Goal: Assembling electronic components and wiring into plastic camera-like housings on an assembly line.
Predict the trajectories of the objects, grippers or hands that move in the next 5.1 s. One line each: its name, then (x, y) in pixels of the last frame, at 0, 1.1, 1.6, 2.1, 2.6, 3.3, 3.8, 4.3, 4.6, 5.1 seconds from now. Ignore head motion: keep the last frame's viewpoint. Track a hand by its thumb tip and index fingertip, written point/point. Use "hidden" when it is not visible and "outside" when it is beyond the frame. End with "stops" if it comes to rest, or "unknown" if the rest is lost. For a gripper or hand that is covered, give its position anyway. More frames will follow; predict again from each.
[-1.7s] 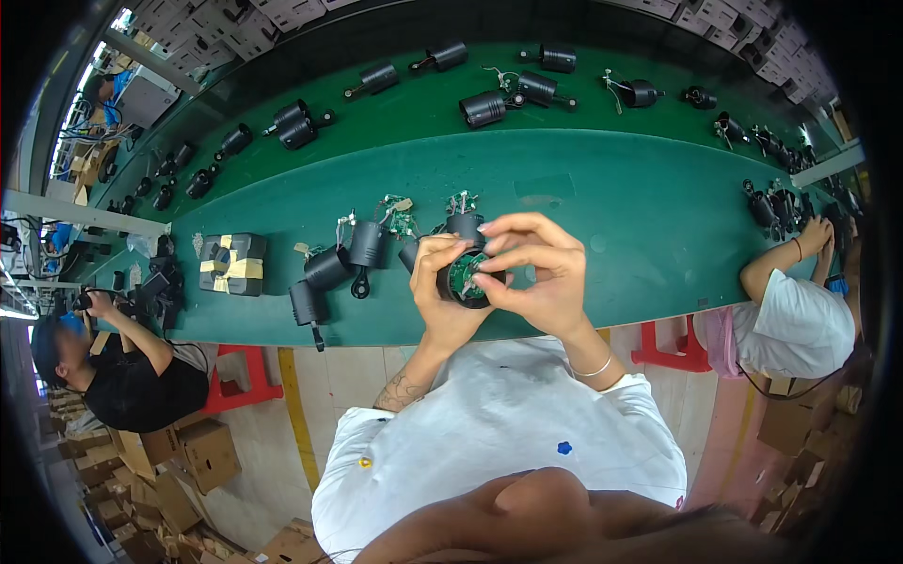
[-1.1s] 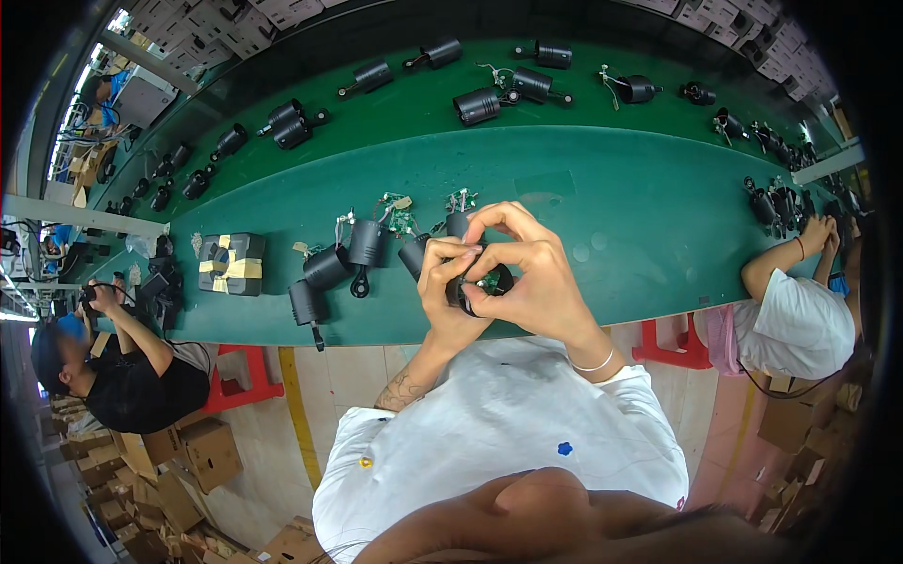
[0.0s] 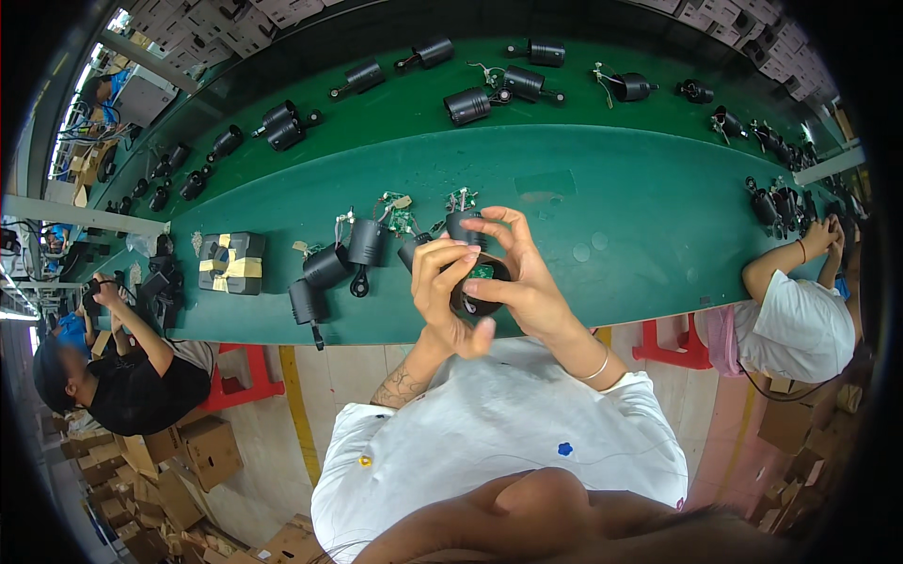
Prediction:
left hand: (495, 293)/(481, 256) (473, 301)/(486, 262) (446, 289)/(475, 240) (482, 297)/(489, 253) (483, 301)/(495, 258) (457, 319)/(494, 258) (470, 320)/(501, 263) (474, 308)/(510, 272) (471, 303)/(507, 271) (492, 301)/(501, 263)
right hand: (464, 290)/(483, 214) (464, 283)/(484, 236) (458, 288)/(469, 240) (462, 298)/(461, 237) (465, 297)/(467, 240) (458, 306)/(468, 238) (464, 312)/(471, 240) (479, 309)/(484, 231) (474, 309)/(480, 236) (466, 302)/(460, 245)

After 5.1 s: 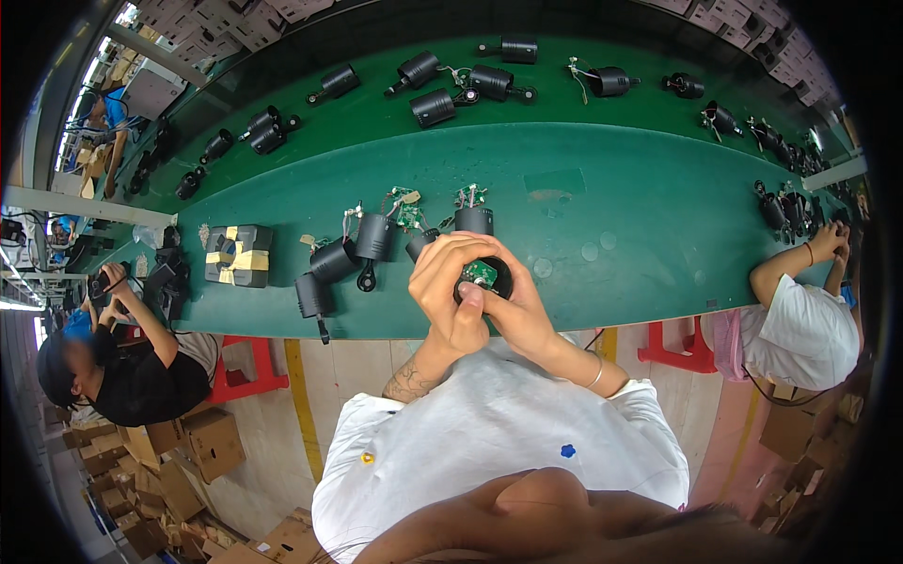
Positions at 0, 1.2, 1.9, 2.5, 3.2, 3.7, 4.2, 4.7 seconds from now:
black cylindrical housing with circuit board: (483, 281) (537, 252) (687, 228) (707, 225) (637, 198) (590, 108) (590, 105) (581, 103)
black cylindrical housing with mount: (433, 107) (433, 107) (433, 107) (433, 107) (433, 107) (413, 109) (346, 103) (322, 110)
black cylindrical housing with circuit board: (490, 83) (490, 83) (490, 83) (490, 83) (490, 83) (490, 83) (490, 83) (461, 89)
left hand: (487, 292)/(497, 256) (636, 334)/(647, 302) (604, 324)/(633, 318) (511, 253)/(518, 229) (462, 195)/(453, 179) (421, 122)/(409, 95) (351, 115)/(342, 92) (481, 70)/(436, 69)
right hand: (463, 294)/(458, 237) (572, 214)/(552, 184) (602, 221)/(599, 180) (571, 247)/(588, 193) (559, 222)/(575, 189) (566, 110)/(588, 87) (534, 119)/(555, 92) unknown

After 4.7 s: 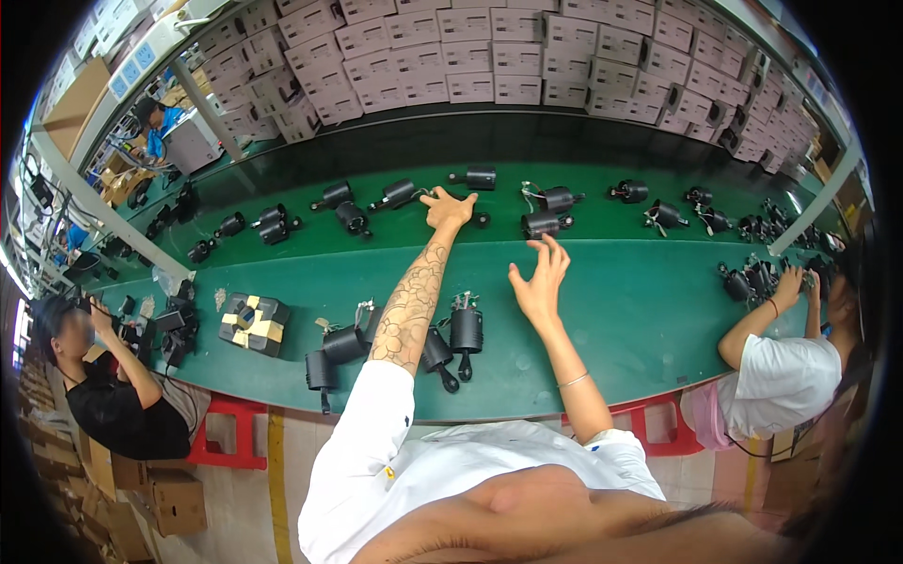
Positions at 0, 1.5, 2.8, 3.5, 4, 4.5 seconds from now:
black cylindrical housing with circuit board: (456, 213) (491, 377) (476, 375) (486, 386) (497, 368) (507, 358)
left hand: (474, 196)/(439, 193) (507, 409)/(493, 349) (490, 412)/(504, 355) (499, 424)/(509, 376) (495, 391)/(495, 350) (529, 389)/(519, 341)

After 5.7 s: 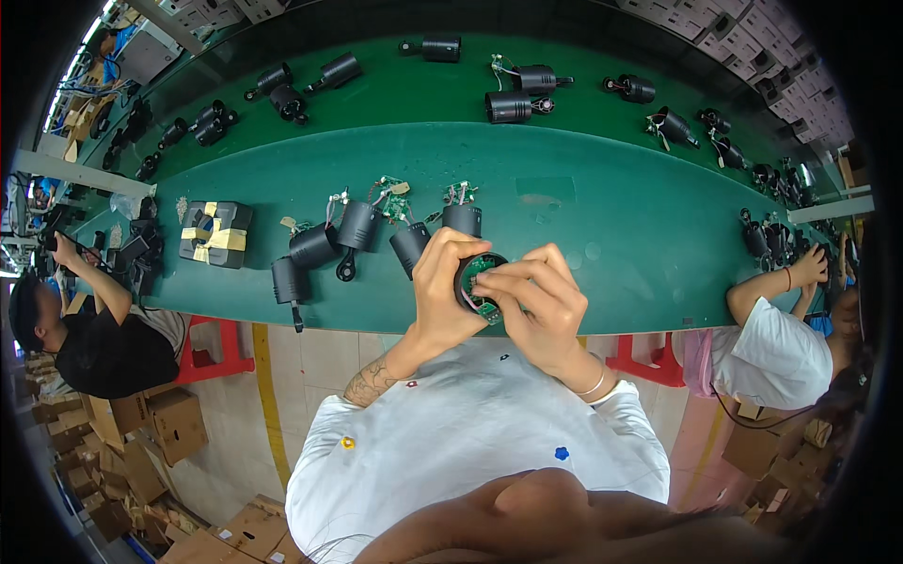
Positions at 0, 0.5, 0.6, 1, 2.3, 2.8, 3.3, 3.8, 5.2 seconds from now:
black cylindrical housing with circuit board: (483, 285) (482, 283) (483, 281) (480, 270) (487, 279) (484, 275) (490, 273) (490, 268) (576, 125)
left hand: (496, 283)/(488, 247) (499, 280)/(472, 223) (500, 281)/(476, 219) (504, 275)/(465, 206) (504, 279)/(480, 249) (494, 268)/(470, 246) (489, 264)/(473, 246) (499, 278)/(473, 242) (435, 330)/(415, 219)
right hand: (492, 289)/(484, 274) (476, 297)/(470, 251) (476, 297)/(470, 253) (482, 295)/(479, 256) (476, 287)/(480, 279) (467, 287)/(474, 268) (467, 284)/(485, 230) (472, 270)/(480, 219) (540, 124)/(561, 107)

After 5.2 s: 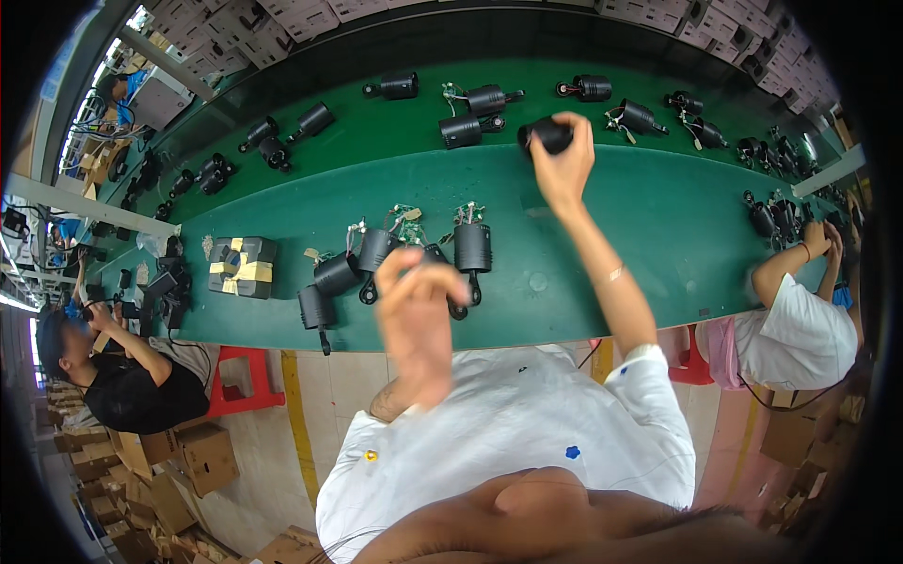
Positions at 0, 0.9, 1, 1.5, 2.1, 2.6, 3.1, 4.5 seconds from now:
black cylindrical housing with circuit board: (546, 137) (511, 114) stops
black cylindrical housing with circuit board: (485, 99) (466, 96) (466, 90) (398, 279) (462, 346) (456, 339) (465, 352) (440, 342)
left hand: (429, 351)/(407, 247) (317, 554)/(286, 540) (315, 550)/(292, 527) (461, 263)/(471, 218) (494, 388)/(518, 309) (470, 395)/(518, 329) (505, 390)/(502, 313) (496, 387)/(501, 289)
right hand: (538, 140)/(555, 119) (510, 92)/(512, 89) (506, 88)/(509, 85) (491, 287)/(491, 277) (535, 285)/(523, 266) (536, 290)/(543, 286) (525, 296)/(547, 294) (527, 292)/(532, 282)

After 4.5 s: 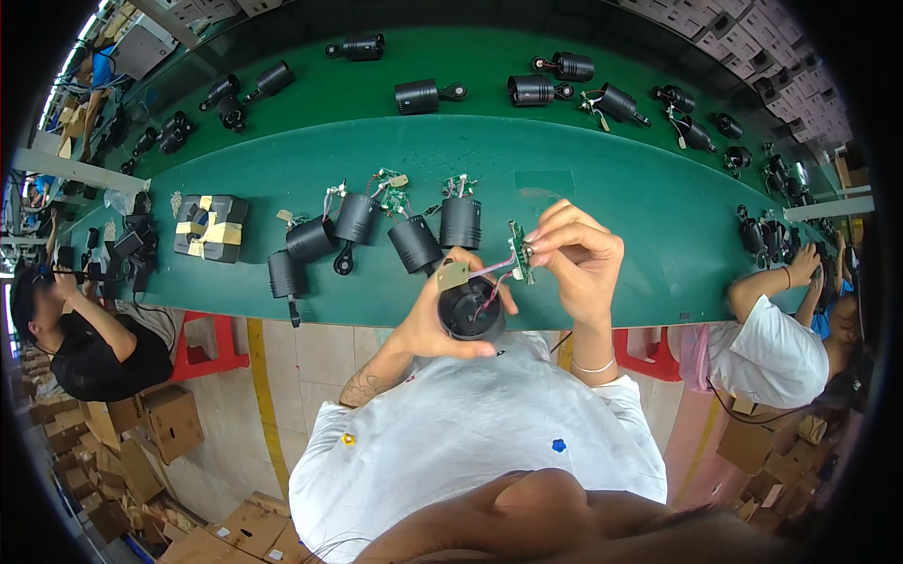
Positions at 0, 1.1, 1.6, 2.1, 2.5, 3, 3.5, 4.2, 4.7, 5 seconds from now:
black cylindrical housing with circuit board: (470, 309) (494, 282) (488, 286) (489, 273) (477, 268) (475, 266) (484, 268) (493, 257) (497, 273) (498, 277)
left hand: (486, 355)/(494, 258) (517, 290)/(505, 242) (508, 283)/(500, 252) (507, 281)/(497, 244) (494, 276)/(482, 229) (497, 267)/(450, 200) (506, 268)/(462, 206) (512, 274)/(493, 224) (514, 278)/(497, 236) (512, 272)/(492, 240)
right hand: (523, 263)/(531, 254) (509, 292)/(504, 291) (503, 296)/(491, 290) (497, 284)/(488, 276) (490, 269)/(483, 244) (469, 282)/(454, 235) (485, 272)/(473, 227) (502, 269)/(512, 247) (490, 276)/(493, 265) (481, 281)/(484, 275)

